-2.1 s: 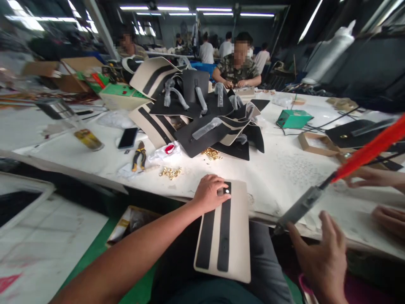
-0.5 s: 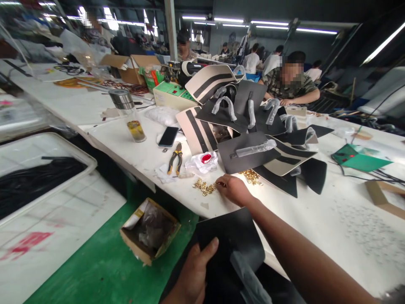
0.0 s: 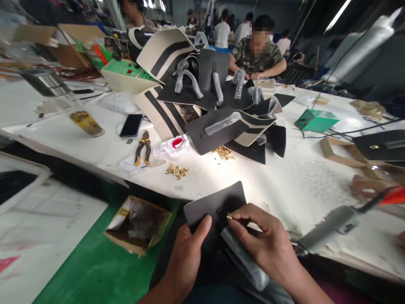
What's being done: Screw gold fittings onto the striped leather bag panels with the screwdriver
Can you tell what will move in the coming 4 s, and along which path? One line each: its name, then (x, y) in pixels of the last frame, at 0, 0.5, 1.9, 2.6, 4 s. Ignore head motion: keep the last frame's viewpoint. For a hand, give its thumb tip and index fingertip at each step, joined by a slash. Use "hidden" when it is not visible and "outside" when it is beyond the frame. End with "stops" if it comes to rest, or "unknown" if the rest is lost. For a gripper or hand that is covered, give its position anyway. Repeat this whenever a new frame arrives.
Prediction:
striped leather bag panel with wrapped handle: (221, 232) (247, 251) outside (280, 295) (232, 242)
gold ring fitting: (229, 217) (251, 229) outside (277, 275) hidden
left hand: (210, 216)/(215, 210) (245, 240)/(245, 235) (260, 293)/(227, 239) (270, 276)/(270, 277) (235, 202)/(242, 179)
right hand: (232, 222)/(231, 225) (256, 237)/(253, 238) outside (295, 291)/(276, 279) (246, 207)/(243, 207)

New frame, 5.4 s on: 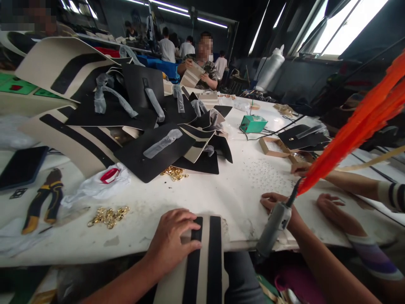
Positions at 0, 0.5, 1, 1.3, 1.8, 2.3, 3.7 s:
striped leather bag panel with wrapped handle: (193, 266) (190, 291) (190, 293) (186, 297) (186, 293) (188, 296) (186, 292)
grey electric screwdriver: (273, 229) (273, 229) (273, 229) (273, 229) (273, 229) (273, 229) (228, 222)
left hand: (196, 242)/(200, 229) (202, 248)/(200, 232) (204, 247)/(201, 232) (203, 247)/(201, 231) (204, 247)/(201, 232) (203, 247)/(200, 230) (206, 250)/(201, 235)
right hand: (262, 199)/(262, 197) (265, 199)/(265, 199) (248, 257)/(251, 250) (201, 236)/(200, 239) (199, 236)/(199, 238) (197, 234)/(198, 239) (199, 222)/(205, 234)

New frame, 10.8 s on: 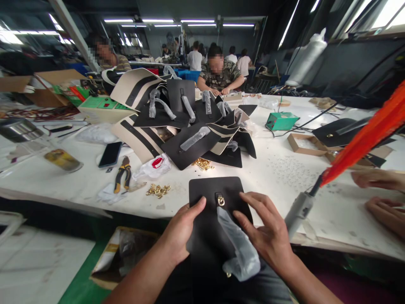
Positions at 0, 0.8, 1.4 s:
striped leather bag panel with wrapped handle: (218, 232) (222, 229) (215, 215)
gold ring fitting: (221, 200) (218, 186) hidden
left hand: (209, 198)/(216, 196) (215, 216)/(217, 204) (212, 211)/(214, 209)
right hand: (238, 213)/(240, 196) (246, 204)/(250, 194) (228, 234)/(233, 239)

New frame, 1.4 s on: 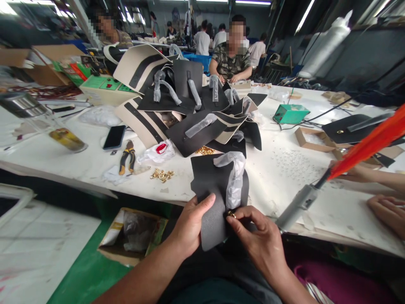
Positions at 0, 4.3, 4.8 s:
right hand: (231, 217)/(234, 221) (164, 175)/(166, 175) (162, 169)/(168, 170)

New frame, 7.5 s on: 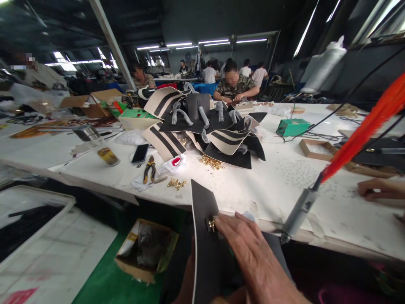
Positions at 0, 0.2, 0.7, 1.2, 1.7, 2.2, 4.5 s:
striped leather bag panel with wrapped handle: (209, 249) (216, 256) (238, 278) (244, 274) (235, 227) (233, 226) hidden
gold ring fitting: (212, 225) (219, 235) (235, 275) (238, 257) hidden hidden hidden
right hand: (215, 276)/(215, 225) (223, 291)/(225, 235) outside/(239, 273) (251, 278)/(233, 253) (236, 206)/(235, 212) (237, 198)/(238, 203) unknown

